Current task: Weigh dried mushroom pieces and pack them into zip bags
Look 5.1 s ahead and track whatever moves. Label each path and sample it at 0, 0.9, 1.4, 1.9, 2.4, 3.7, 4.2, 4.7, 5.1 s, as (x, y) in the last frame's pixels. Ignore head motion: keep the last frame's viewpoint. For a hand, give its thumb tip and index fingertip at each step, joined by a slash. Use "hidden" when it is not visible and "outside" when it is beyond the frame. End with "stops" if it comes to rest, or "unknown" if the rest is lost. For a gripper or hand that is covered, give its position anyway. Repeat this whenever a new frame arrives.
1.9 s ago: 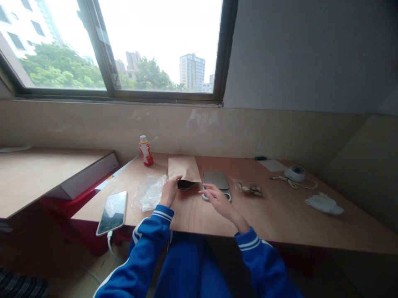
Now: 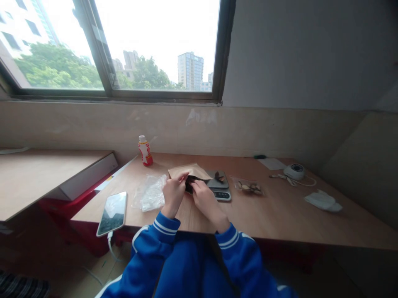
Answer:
dried mushroom slice: hidden hidden hidden hidden hidden hidden hidden (206, 188) (223, 180)
left hand: (185, 177)/(187, 173) (177, 167)/(178, 164) (175, 169)/(178, 166) (177, 170)/(180, 167) (176, 172)/(179, 169) (182, 182)/(184, 177) (183, 182)/(186, 177) (180, 178)/(182, 175) (179, 179)/(181, 175)
right hand: (195, 190)/(187, 183) (218, 180)/(218, 175) (214, 177)/(212, 176) (213, 184)/(209, 182) (203, 214)/(194, 213) (188, 187)/(185, 188) (190, 189)/(187, 193) (214, 193)/(209, 192) (229, 186)/(224, 183)

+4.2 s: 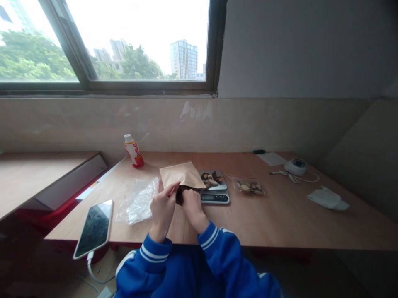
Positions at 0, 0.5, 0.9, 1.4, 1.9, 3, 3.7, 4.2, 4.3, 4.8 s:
brown kraft paper pouch: (182, 178) (180, 180) (180, 180) (179, 172) stops
clear zip bag with red seal: hidden hidden hidden hidden (145, 204) (194, 187) (191, 189) (197, 191) (197, 192) (191, 193)
dark dried mushroom pieces: (216, 177) (216, 177) (216, 177) (216, 177) (216, 177) (216, 177) (218, 178) (204, 184) (199, 203) (193, 205)
dried mushroom slice: hidden (200, 197) (220, 183) (219, 185) (219, 185) hidden hidden hidden hidden hidden
left hand: (175, 188)/(178, 182) (171, 184)/(173, 179) (169, 185)/(172, 180) (171, 185)/(176, 182) (153, 202)/(156, 201) (178, 194)/(180, 193) (186, 193)/(183, 191) (193, 193)/(190, 191) (190, 193)/(188, 191) (182, 195)/(179, 192)
right hand: (184, 194)/(181, 198) (210, 201)/(204, 199) (227, 188)/(222, 185) (225, 213)/(217, 210) (214, 225)/(205, 225) (214, 188)/(209, 188) (217, 180)/(219, 175) (200, 183)/(202, 165) (204, 177)/(201, 164) (207, 185)/(205, 177)

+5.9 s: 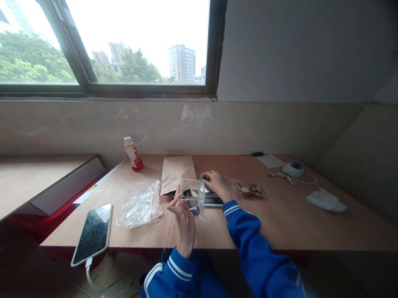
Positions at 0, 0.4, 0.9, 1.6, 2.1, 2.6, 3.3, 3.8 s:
clear zip bag with red seal: (193, 198) (194, 197) (198, 194) (208, 207) (215, 209) (212, 209) stops
dark dried mushroom pieces: (195, 209) (196, 209) (200, 201) (210, 214) (216, 217) (214, 213) (215, 210) (217, 211)
tan dried mushroom pieces: (192, 195) (193, 192) (198, 191) (204, 202) (215, 210) (209, 208) (210, 204) (208, 209)
left hand: (182, 199)/(179, 198) (183, 198)/(181, 196) (188, 202)/(188, 194) (194, 198)/(194, 199) (198, 198)/(203, 198) (186, 195)/(191, 198) (215, 209)/(204, 190) (196, 199)/(204, 195)
right hand: (203, 178)/(202, 174) (212, 171)/(208, 163) (206, 196)/(210, 180) (229, 194)/(218, 190) (232, 194)/(222, 189) (233, 193)/(223, 196) (235, 191)/(226, 193) (236, 192)/(231, 192)

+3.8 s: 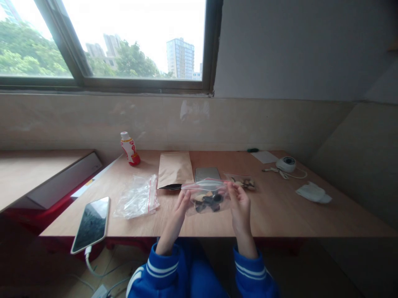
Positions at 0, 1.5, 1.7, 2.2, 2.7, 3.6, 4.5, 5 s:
left hand: (190, 190)/(198, 187) (185, 189)/(184, 191) (185, 189)/(186, 189) (183, 191)/(185, 192) (185, 189)/(186, 190) (183, 187)/(185, 188) (191, 190)/(191, 189) (193, 192)/(193, 193)
right hand: (229, 183)/(224, 184) (231, 186)/(231, 186) (233, 186)/(231, 185) (237, 187)/(233, 187) (237, 186)/(234, 187) (222, 192)/(219, 191) stops

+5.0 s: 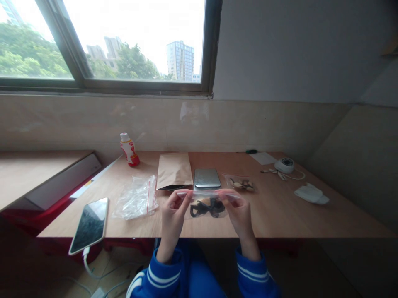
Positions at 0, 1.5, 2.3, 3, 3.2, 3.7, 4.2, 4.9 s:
clear zip bag with red seal: (207, 204) (204, 207) (201, 209) (203, 207) (203, 207) (201, 207) (210, 207) (240, 191)
dark dried mushroom pieces: (208, 208) (206, 213) (203, 215) (205, 212) (205, 213) (203, 213) (211, 211) (241, 195)
tan dried mushroom pieces: (200, 205) hidden hidden hidden hidden hidden (202, 209) (237, 195)
left hand: (191, 193)/(192, 193) (198, 199)/(200, 199) (197, 199)/(197, 200) (201, 201)/(202, 198) (203, 201)/(204, 198) (199, 198)/(200, 198) (195, 187)/(204, 199) (169, 191)/(175, 177)
right hand: (219, 194)/(216, 194) (208, 200)/(206, 198) (206, 198)/(206, 200) (204, 198)/(202, 198) (204, 198)/(203, 199) (205, 196)/(202, 198) (225, 192)/(212, 201) (247, 184)/(253, 178)

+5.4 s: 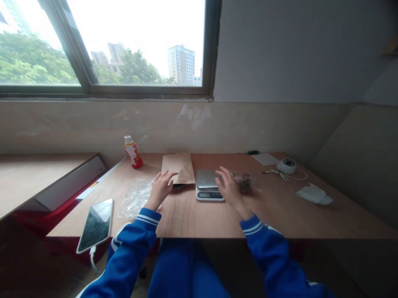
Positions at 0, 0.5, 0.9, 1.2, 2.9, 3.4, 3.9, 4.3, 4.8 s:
brown kraft paper pouch: (178, 170) (180, 175) (183, 176) (180, 177) (186, 170) (182, 173) (182, 174) (181, 175) (179, 173)
brown dried mushroom pieces: hidden hidden hidden hidden hidden hidden (184, 186) (208, 183) (204, 180)
left hand: (171, 182)/(177, 175) (175, 173)/(176, 167) (184, 183)/(188, 176) (181, 178)/(184, 172) (180, 165)/(181, 161) (183, 179)/(185, 172) (178, 174)/(178, 169) (172, 169)/(173, 166) (169, 169)/(170, 166)
right hand: (218, 180)/(216, 173) (181, 198)/(176, 194) (183, 181)/(180, 180) (190, 189)/(182, 188) (207, 179)/(198, 179) unknown

